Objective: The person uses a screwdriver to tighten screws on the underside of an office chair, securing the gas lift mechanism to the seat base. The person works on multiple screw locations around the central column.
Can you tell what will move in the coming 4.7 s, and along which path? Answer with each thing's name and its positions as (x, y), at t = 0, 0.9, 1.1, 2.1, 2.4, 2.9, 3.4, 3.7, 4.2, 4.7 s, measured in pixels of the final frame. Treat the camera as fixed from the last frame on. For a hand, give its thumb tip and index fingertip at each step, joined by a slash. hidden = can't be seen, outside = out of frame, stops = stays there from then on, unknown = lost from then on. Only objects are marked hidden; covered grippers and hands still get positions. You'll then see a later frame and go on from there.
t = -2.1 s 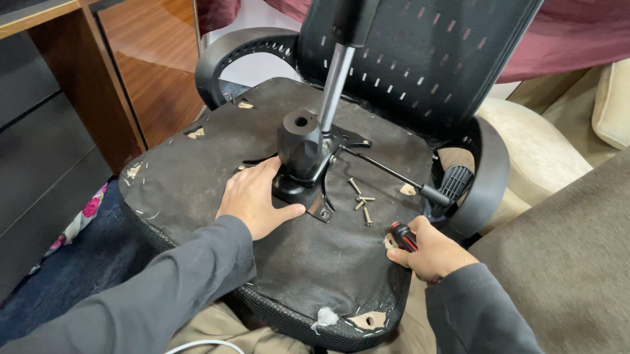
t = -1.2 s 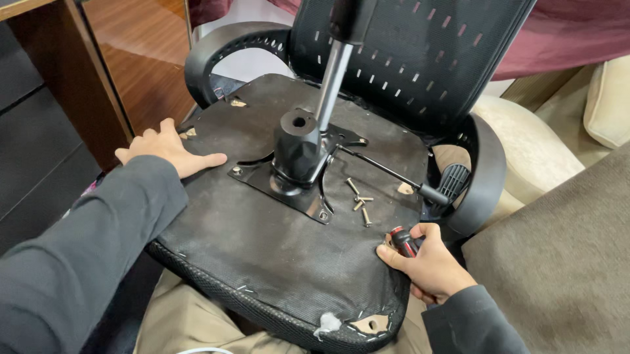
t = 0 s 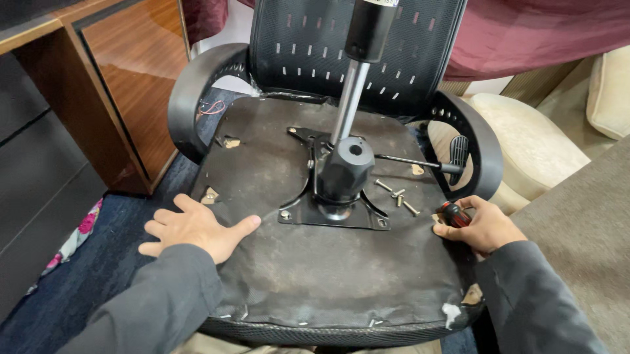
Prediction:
red and black screwdriver: (454, 214) (389, 216) (397, 233) (398, 188) (379, 175) (369, 182) (366, 178) (355, 178) (377, 193) (377, 193)
silver screw: (285, 214) (285, 214) (285, 214) (285, 214) (285, 214) (291, 216) (298, 221) (297, 226) (305, 227) (306, 227)
left hand: (257, 223)/(181, 211) (309, 225)/(305, 198) (308, 224)/(304, 206) (308, 217)/(305, 214) (303, 218)/(309, 211) stops
right hand: (438, 231)/(456, 216) (372, 225)/(380, 229) (378, 199)/(377, 212) (392, 172)/(391, 165) (386, 163)/(390, 152) (374, 175)/(379, 164) (360, 168)/(370, 154) (348, 190)/(360, 157) (365, 196)/(378, 180) (360, 193)/(377, 180)

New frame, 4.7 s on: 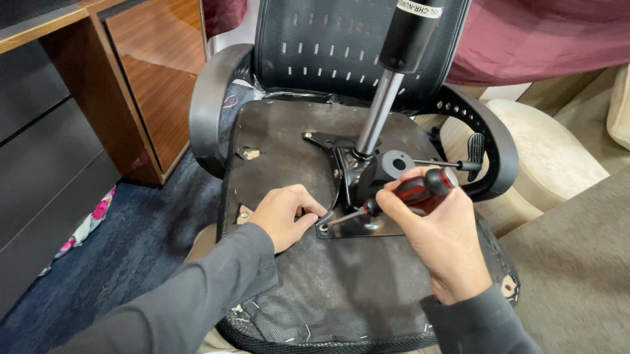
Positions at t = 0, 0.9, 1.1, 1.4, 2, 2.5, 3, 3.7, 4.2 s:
red and black screwdriver: (399, 196) (411, 196) (400, 201) (395, 197) (387, 186) (391, 186) (397, 202) (395, 197) (399, 193)
right hand: (382, 196)/(398, 182) (400, 191)/(407, 189) (388, 197)/(394, 198) (379, 200)/(387, 193) (371, 196)/(384, 166) (371, 186)/(382, 173) (375, 203)/(387, 190) (388, 199)/(410, 178) (393, 190)/(415, 177)

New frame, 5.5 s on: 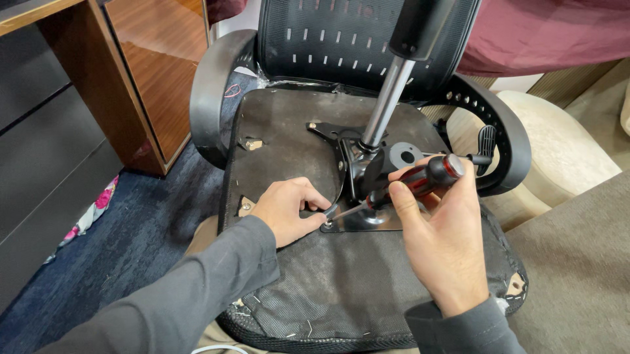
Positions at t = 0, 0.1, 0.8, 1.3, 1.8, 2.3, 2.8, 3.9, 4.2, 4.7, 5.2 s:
red and black screwdriver: (404, 187) (404, 186) (394, 176) (393, 180) (396, 179) (399, 184) (392, 174) (399, 192) (402, 183) (398, 183) (394, 187)
right hand: (396, 184)/(421, 170) (394, 182)/(420, 167) (380, 177)/(405, 153) (377, 196)/(390, 168) (383, 184)/(395, 157) (382, 180)/(399, 165) (379, 181)/(402, 153) (372, 194)/(389, 187) (379, 180)/(396, 174) (371, 185)/(378, 180) (367, 193)/(377, 182)

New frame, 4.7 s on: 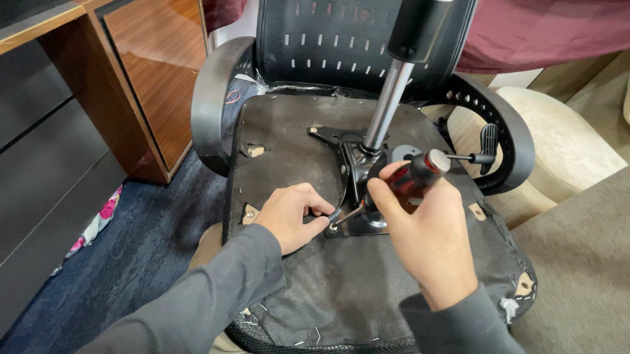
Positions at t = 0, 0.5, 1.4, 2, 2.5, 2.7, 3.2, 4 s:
right hand: (373, 189)/(379, 184) (369, 197)/(379, 186) (388, 193)/(397, 168) (371, 190)/(376, 188) (370, 197)/(382, 175) (366, 198)/(375, 176) (380, 187)/(392, 175) (378, 192)/(389, 185)

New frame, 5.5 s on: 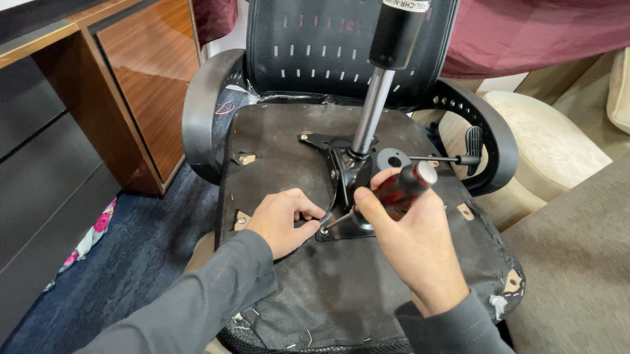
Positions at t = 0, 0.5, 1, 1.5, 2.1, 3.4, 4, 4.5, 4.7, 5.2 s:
right hand: (360, 198)/(370, 192) (363, 205)/(373, 193) (365, 204)/(372, 181) (369, 209)/(383, 186) (364, 208)/(380, 198) (375, 200)/(387, 189) (364, 202)/(377, 186) (371, 198)/(385, 170) (359, 196)/(368, 191) (368, 195)/(380, 182)

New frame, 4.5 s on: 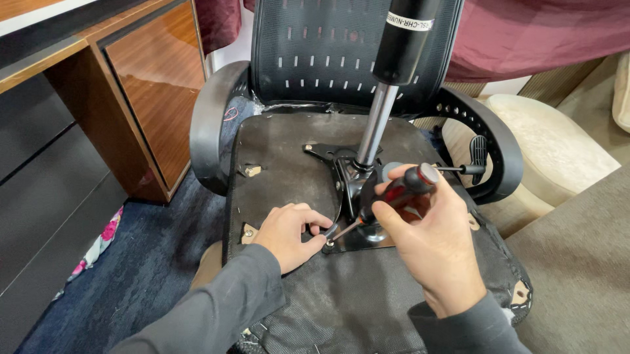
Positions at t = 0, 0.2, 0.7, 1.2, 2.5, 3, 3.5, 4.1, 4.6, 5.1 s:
right hand: (379, 209)/(392, 181) (366, 207)/(375, 201) (376, 206)/(387, 193) (370, 215)/(380, 200) (370, 208)/(380, 192) (369, 208)/(382, 189) (369, 202)/(385, 178) (373, 213)/(384, 189) (365, 219)/(373, 195) (375, 213)/(382, 187)

